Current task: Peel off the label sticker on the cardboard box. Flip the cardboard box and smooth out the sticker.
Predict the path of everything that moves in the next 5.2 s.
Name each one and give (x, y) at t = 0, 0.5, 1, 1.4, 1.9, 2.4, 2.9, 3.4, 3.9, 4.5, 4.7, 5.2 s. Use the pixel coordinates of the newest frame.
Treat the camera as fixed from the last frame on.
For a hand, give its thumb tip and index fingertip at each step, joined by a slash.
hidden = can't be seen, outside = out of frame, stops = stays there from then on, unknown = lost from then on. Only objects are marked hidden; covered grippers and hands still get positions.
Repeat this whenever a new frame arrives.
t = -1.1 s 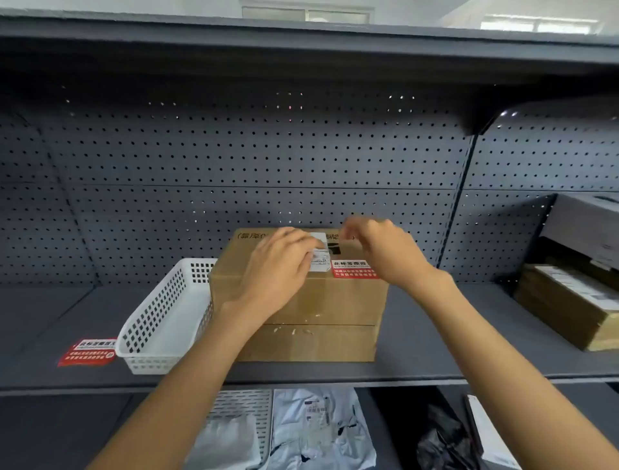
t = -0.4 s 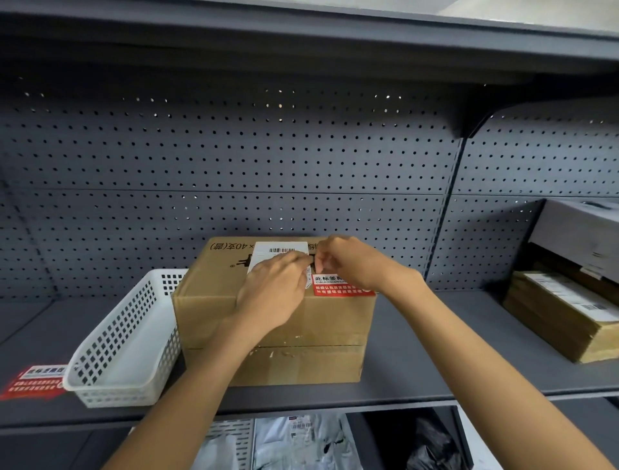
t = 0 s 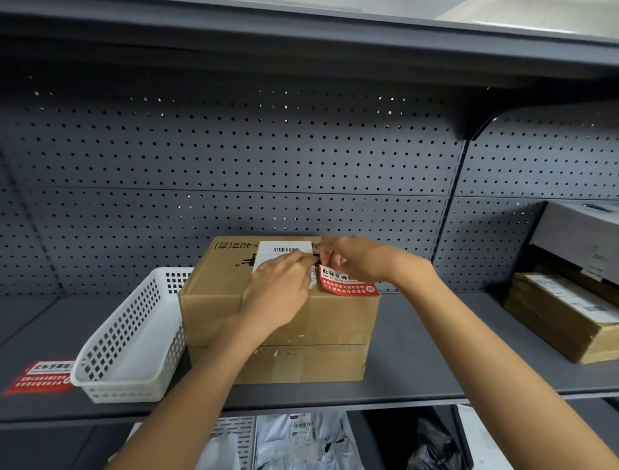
brown cardboard box: (280, 310) (280, 310) (280, 310) (284, 308) (284, 311) (284, 305) (281, 289) stops
red and white label sticker: (346, 283) (347, 279) (334, 273) (309, 365) (299, 364) (303, 311) (293, 283) (289, 288) (288, 289) (284, 288) (279, 290) (290, 288)
left hand: (305, 266)/(316, 253) (305, 266)/(315, 252) (284, 257)/(307, 248) (248, 313)/(238, 277) (237, 298)/(227, 277) (239, 262)/(228, 252) (239, 234)/(230, 228) (240, 235)/(247, 224) (275, 271)/(254, 221) (274, 273)/(254, 222) (274, 267)/(253, 223) (269, 265)/(253, 229)
right hand: (338, 263)/(326, 265) (346, 266)/(344, 266) (338, 243)/(338, 254) (314, 330)/(305, 339) (300, 334)/(294, 336) (306, 284)/(301, 288) (282, 256)/(283, 251) (278, 260)/(282, 253) (280, 261)/(285, 256) (284, 259)/(293, 231) (284, 265)/(295, 231) (315, 266)/(305, 234)

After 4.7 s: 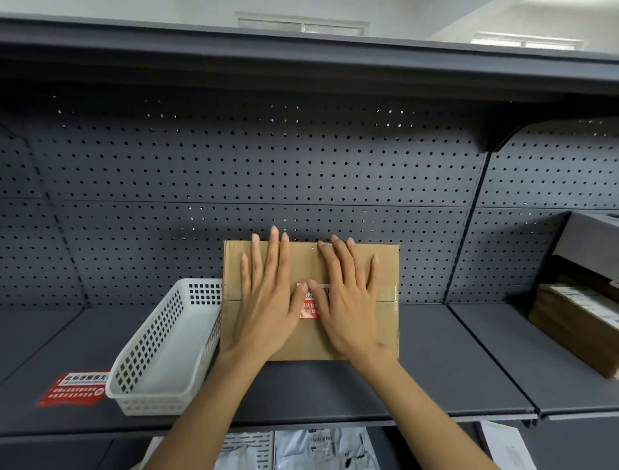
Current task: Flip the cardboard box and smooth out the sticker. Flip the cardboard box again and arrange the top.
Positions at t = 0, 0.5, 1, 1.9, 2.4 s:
red and white label sticker: (310, 303) (321, 301) (323, 301) (324, 303) (323, 276)
left hand: (303, 280)/(283, 236) (298, 278)/(283, 242) (324, 304)/(292, 258) (297, 307)/(281, 264) (272, 271)/(259, 246)
right hand: (314, 277)/(324, 244) (343, 279)/(334, 247) (329, 292)/(341, 251) (346, 304)/(358, 255) (360, 275)/(362, 251)

